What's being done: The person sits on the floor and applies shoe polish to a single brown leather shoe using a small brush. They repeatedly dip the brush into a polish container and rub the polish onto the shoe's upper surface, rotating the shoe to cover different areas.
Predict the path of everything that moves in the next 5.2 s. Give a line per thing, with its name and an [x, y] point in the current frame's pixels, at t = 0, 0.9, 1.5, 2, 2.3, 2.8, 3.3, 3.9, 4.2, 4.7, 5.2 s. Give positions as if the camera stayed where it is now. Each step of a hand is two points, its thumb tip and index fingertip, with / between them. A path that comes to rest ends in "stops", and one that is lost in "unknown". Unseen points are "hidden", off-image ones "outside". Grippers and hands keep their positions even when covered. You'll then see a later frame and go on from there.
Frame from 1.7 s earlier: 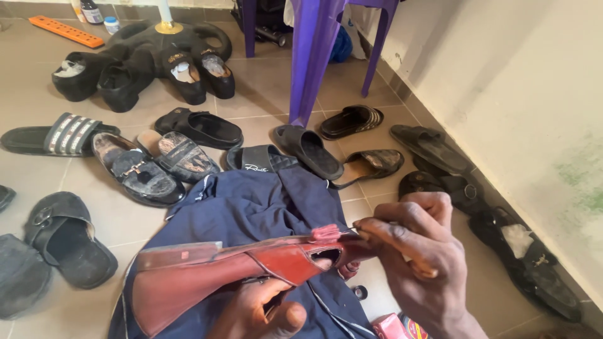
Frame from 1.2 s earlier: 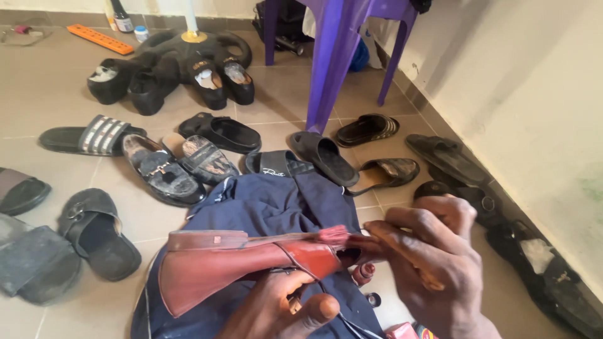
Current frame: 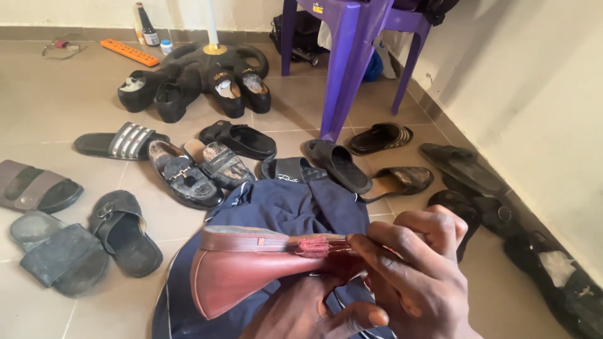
reddish-brown leather shoe: [278, 262] [278, 265] [276, 261] [280, 261] [280, 264] [287, 259] [291, 249] [322, 247] [318, 250] [301, 250] [286, 250]
small polish dauber brush: [322, 247] [345, 243] [350, 258] [354, 257] [341, 253] [348, 243] [346, 233] [351, 237] [336, 238] [309, 253] [326, 270]
left hand: [375, 327]/[375, 260] [372, 321]/[350, 228] [345, 303]/[346, 245] [345, 291]/[345, 239] [347, 286]/[344, 236] [349, 279]/[342, 232] [259, 244]/[318, 220] [233, 235]/[319, 222] [207, 252]/[325, 218] [181, 265]/[310, 211] [173, 269]/[291, 225]
right hand: [358, 274]/[359, 238] [375, 268]/[377, 255] [374, 273]/[381, 264] [378, 271]/[385, 258] [373, 272]/[378, 259] [367, 261]/[373, 251] [365, 264]/[369, 254] [367, 272]/[371, 265] [358, 271]/[359, 262] [341, 280]/[340, 270] [349, 282]/[352, 271]

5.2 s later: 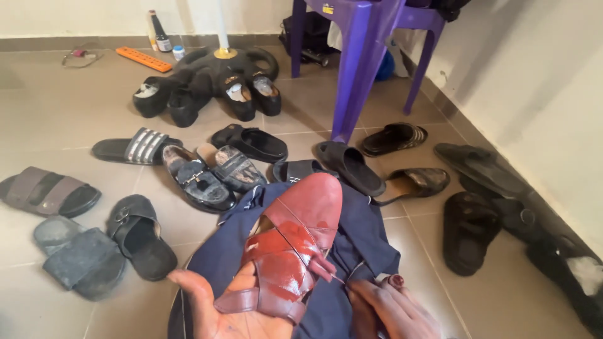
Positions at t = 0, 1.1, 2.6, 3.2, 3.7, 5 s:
reddish-brown leather shoe: [285, 252] [284, 248] [298, 245] [300, 244] [295, 243] [298, 247]
small polish dauber brush: [327, 271] [311, 251] [334, 264] [331, 264] [334, 262] [311, 289]
left hand: [170, 275]/[289, 227] [167, 273]/[288, 231] [198, 265]/[281, 251] [194, 262]/[299, 232] [184, 268]/[288, 225] [182, 268]/[302, 221]
right hand: [350, 282]/[353, 272] [345, 283]/[346, 274] [350, 292]/[357, 284] [354, 291]/[354, 285] [354, 295]/[355, 291] [339, 308]/[334, 296]

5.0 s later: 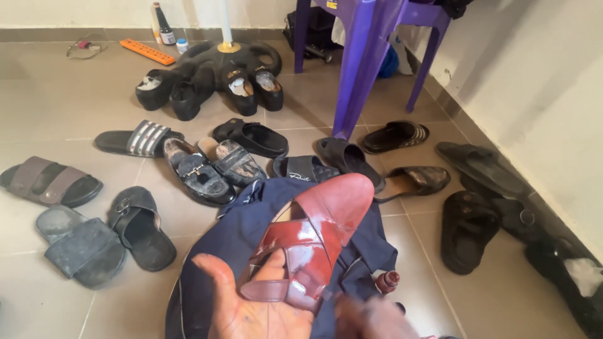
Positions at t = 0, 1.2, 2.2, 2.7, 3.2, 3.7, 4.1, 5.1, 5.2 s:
reddish-brown leather shoe: [306, 245] [306, 250] [313, 254] [317, 258] [322, 257] [320, 258] [324, 253] [294, 256] [291, 259]
small polish dauber brush: [316, 287] [340, 265] [343, 279] [342, 265] [331, 269] [326, 271] [351, 244] [336, 255] [342, 247]
left hand: [192, 260]/[311, 218] [190, 255]/[306, 225] [210, 245]/[319, 226] [225, 233]/[333, 228] [225, 236]/[332, 230] [214, 239]/[344, 237] [218, 241]/[306, 242] [298, 303]/[276, 240] [297, 304]/[285, 239]
right hand: [343, 308]/[338, 295] [365, 282]/[370, 270] [365, 292]/[366, 284] [369, 285]/[360, 270] [353, 285]/[351, 273] [347, 283]/[347, 274] [367, 266]/[368, 259] [361, 272]/[364, 262] [358, 271]/[363, 263]

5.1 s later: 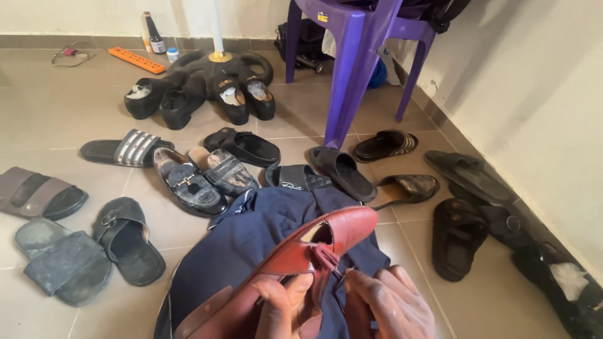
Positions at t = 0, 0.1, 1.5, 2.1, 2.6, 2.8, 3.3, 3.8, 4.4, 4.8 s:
reddish-brown leather shoe: [287, 264] [284, 267] [289, 283] [309, 287] [295, 278] [297, 282] [293, 274] [302, 272] [297, 264] [300, 268]
small polish dauber brush: [329, 262] [335, 254] [357, 237] [334, 264] [333, 271] [326, 253] [320, 248] [336, 244] [318, 242] [339, 267]
left hand: [291, 311]/[269, 248] [290, 312]/[278, 247] [290, 315]/[279, 251] [280, 329]/[228, 290] [221, 296]/[258, 282] [263, 326]/[224, 289] [253, 299]/[248, 265] [207, 279]/[284, 280] [193, 271]/[295, 259] [189, 272]/[299, 256]
right hand: [353, 278]/[356, 268] [351, 278]/[355, 269] [376, 267]/[377, 262] [361, 280]/[359, 275] [352, 290]/[350, 282] [346, 279]/[344, 272] [341, 272]/[336, 260] [350, 276]/[347, 267] [341, 270]/[340, 261] [357, 290]/[366, 280]

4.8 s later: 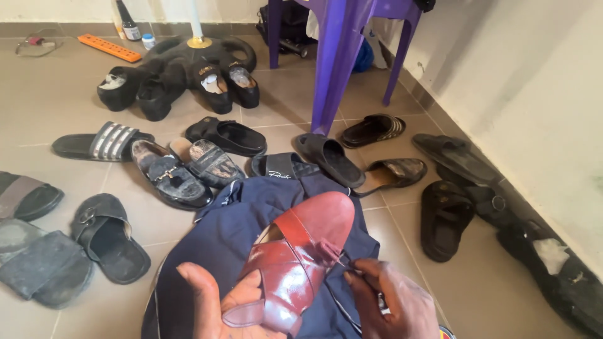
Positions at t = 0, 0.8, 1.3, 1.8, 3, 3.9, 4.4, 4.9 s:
reddish-brown leather shoe: [294, 259] [291, 271] [289, 275] [292, 279] [294, 272] [283, 265] stops
small polish dauber brush: [334, 256] [329, 282] [312, 280] [319, 267] [330, 268] [326, 259] [314, 246] [320, 244]
left hand: [178, 268]/[293, 247] [184, 277]/[291, 252] [189, 283]/[278, 261] [190, 285]/[251, 292] [192, 289]/[243, 297] [186, 281]/[231, 301] [184, 271]/[238, 276] [205, 262]/[248, 270]
right hand: [353, 279]/[361, 269] [343, 297]/[347, 284] [331, 297]/[334, 286] [339, 286]/[341, 278] [337, 286]/[345, 276] [331, 277]/[338, 270] [329, 263]/[333, 254] [335, 263]/[337, 255]

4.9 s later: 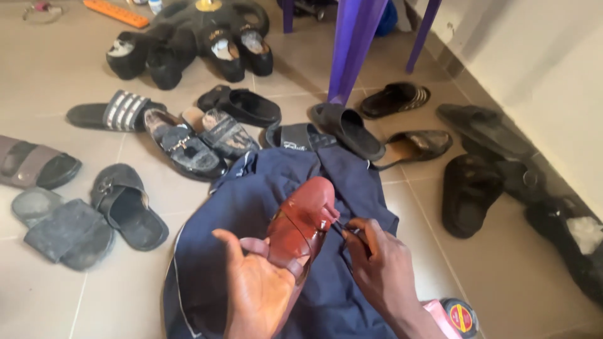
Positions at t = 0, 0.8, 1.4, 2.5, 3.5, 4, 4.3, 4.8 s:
reddish-brown leather shoe: [297, 235] [305, 255] [308, 246] [306, 254] [333, 250] [331, 254] stops
small polish dauber brush: [333, 218] [328, 252] [319, 248] [350, 255] [411, 244] [410, 244] stops
left hand: [213, 234]/[257, 243] [314, 261]/[316, 264] [317, 254]/[312, 262] [278, 242]/[303, 240] [306, 236]/[330, 237] [302, 239]/[328, 240] stops
right hand: [348, 238]/[351, 229] [336, 267]/[339, 260] [330, 258]/[328, 249] [356, 273]/[362, 273] [428, 244]/[436, 245] [422, 238]/[428, 239] [412, 232]/[418, 235] [420, 241]/[414, 242]

